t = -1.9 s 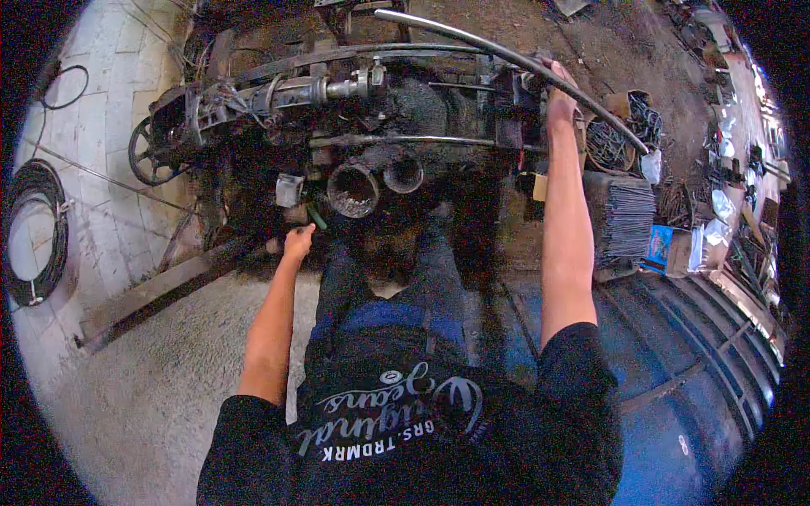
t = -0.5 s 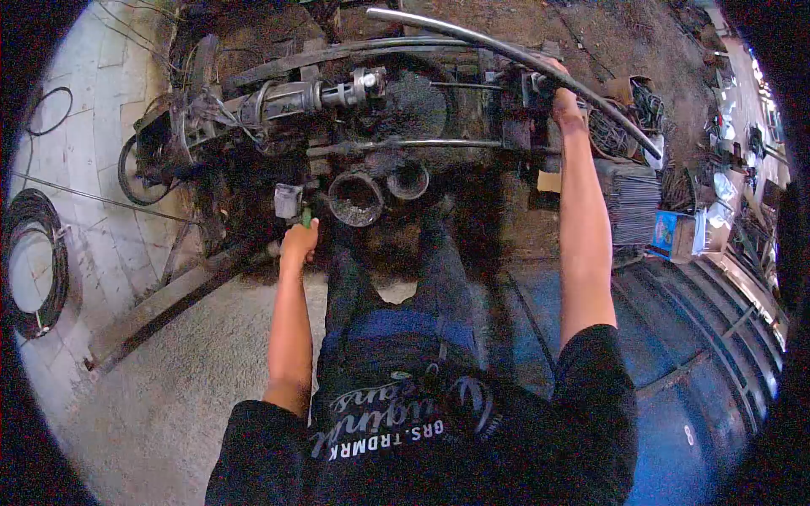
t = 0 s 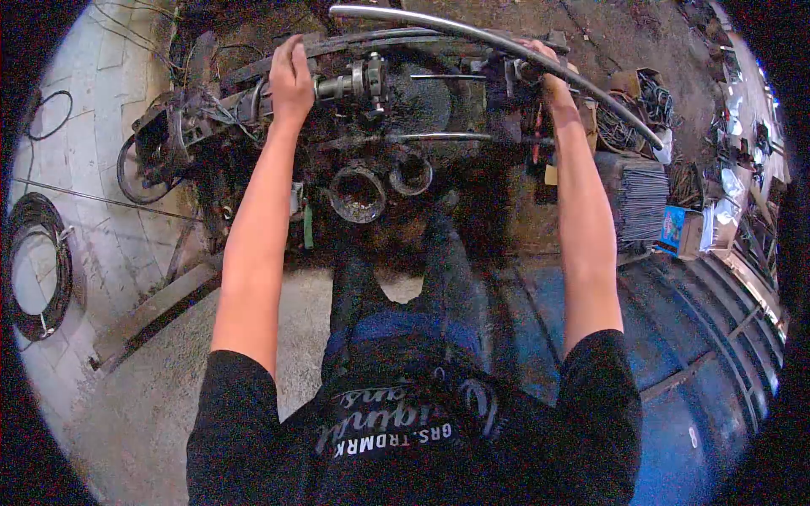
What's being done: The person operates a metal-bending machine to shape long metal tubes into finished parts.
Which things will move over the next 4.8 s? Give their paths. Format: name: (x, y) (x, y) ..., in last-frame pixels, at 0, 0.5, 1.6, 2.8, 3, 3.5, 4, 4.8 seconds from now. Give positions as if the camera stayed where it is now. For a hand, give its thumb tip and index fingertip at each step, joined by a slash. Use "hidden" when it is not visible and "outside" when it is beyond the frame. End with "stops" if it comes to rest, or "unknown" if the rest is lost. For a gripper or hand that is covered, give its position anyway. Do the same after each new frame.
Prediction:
long metal tube: (513, 47) (502, 50) (479, 54) (468, 74) (467, 73) (468, 72) (469, 69) (475, 61)
right hand: (523, 43)/(509, 39) (513, 46)/(502, 46) (480, 49)/(479, 50) (495, 45)/(473, 47) (493, 44)/(472, 46) (494, 43)/(474, 48) (489, 43)/(472, 48) (484, 44)/(475, 44)

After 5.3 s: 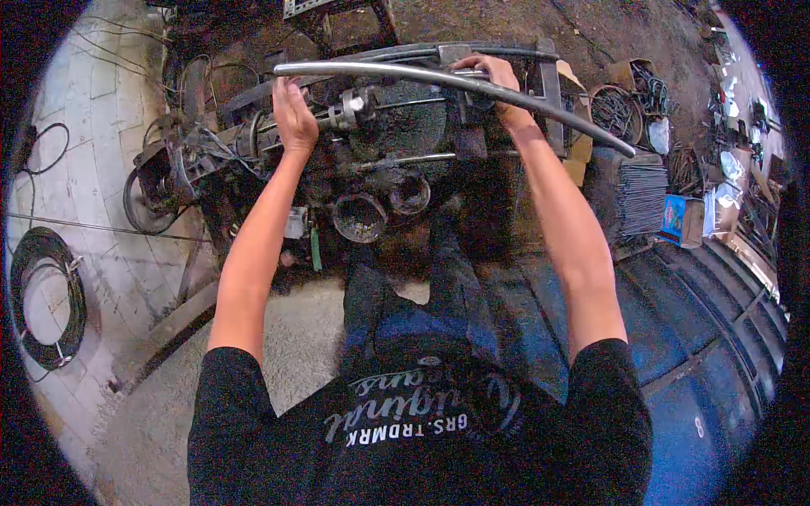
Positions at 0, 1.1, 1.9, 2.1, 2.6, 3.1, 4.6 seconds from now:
pink-handled brush: hidden hidden (531, 138) (532, 149) (408, 258) (381, 244) (403, 154)
left hand: (292, 85)/(290, 71) (291, 83)/(282, 70) (296, 285)/(282, 270) (295, 294)/(281, 281) (307, 284)/(291, 269) (295, 291)/(279, 277) (286, 299)/(273, 291)
right hand: (468, 67)/(459, 67) (513, 109)/(520, 103) (527, 162)/(532, 171) (522, 175)/(527, 177) (442, 272)/(434, 267) (407, 260)/(411, 255) (411, 186)/(410, 185)

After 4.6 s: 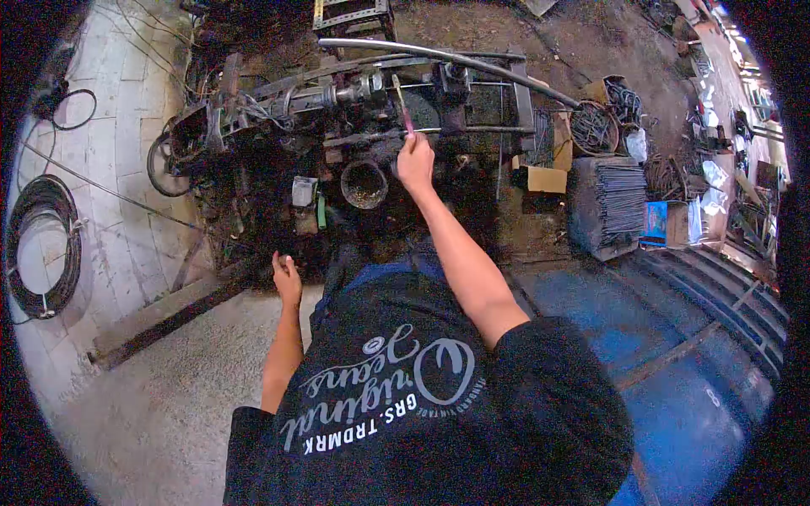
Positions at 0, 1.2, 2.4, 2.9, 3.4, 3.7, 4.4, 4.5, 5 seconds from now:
pink-handled brush: (405, 111) (501, 177) hidden hidden hidden hidden hidden hidden hidden
left hand: (288, 257)/(276, 251) (293, 249)/(279, 243) (322, 215)/(313, 208) (327, 218)/(318, 211) (330, 226)/(318, 213) stops
right hand: (410, 134)/(409, 138) (508, 200)/(497, 203) (446, 42)/(457, 40) (444, 40)/(456, 47) (438, 43)/(453, 49) stops

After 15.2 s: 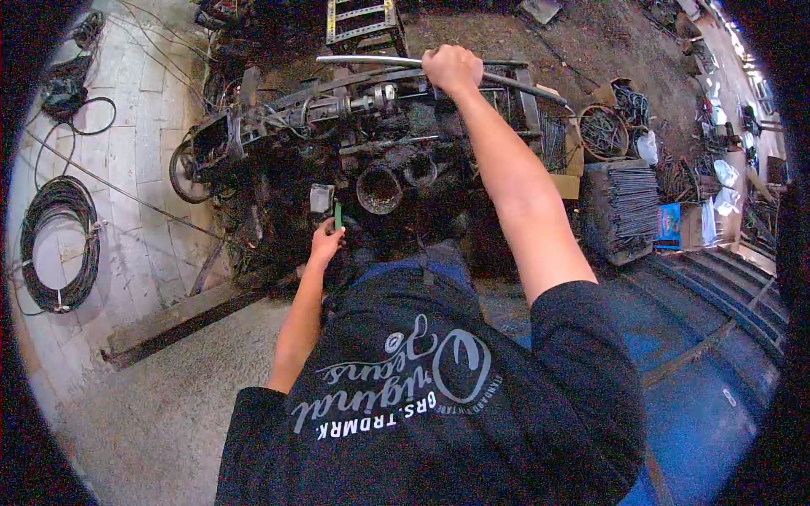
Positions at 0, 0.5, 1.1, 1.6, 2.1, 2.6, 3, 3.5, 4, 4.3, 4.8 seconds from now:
right hand: (428, 52)/(445, 60) (427, 53)/(444, 61) (428, 52)/(445, 60) (428, 52)/(445, 60) (426, 53)/(442, 61) (426, 53)/(442, 61) (427, 55)/(443, 61) (444, 58)/(455, 61) (434, 57)/(456, 64) stops

